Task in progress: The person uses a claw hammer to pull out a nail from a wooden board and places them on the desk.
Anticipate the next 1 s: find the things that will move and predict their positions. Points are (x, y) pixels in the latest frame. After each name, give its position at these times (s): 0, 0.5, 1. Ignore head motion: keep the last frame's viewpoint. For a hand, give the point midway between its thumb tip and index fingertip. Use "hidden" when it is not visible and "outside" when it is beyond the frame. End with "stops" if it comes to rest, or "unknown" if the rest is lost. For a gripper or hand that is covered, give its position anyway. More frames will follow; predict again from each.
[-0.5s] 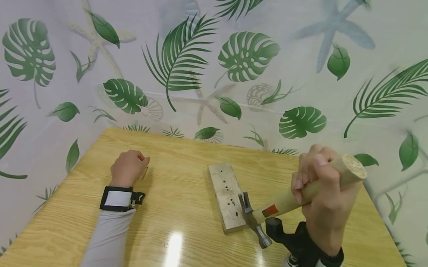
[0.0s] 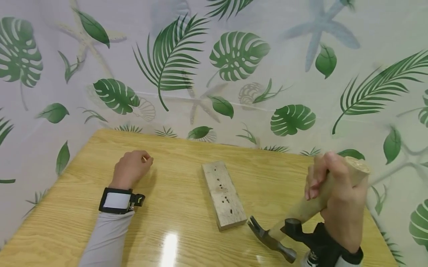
claw hammer with wooden handle: (304, 211) (299, 209) (280, 191)
left hand: (163, 158) (180, 164) (184, 165)
right hand: (322, 166) (304, 163) (277, 141)

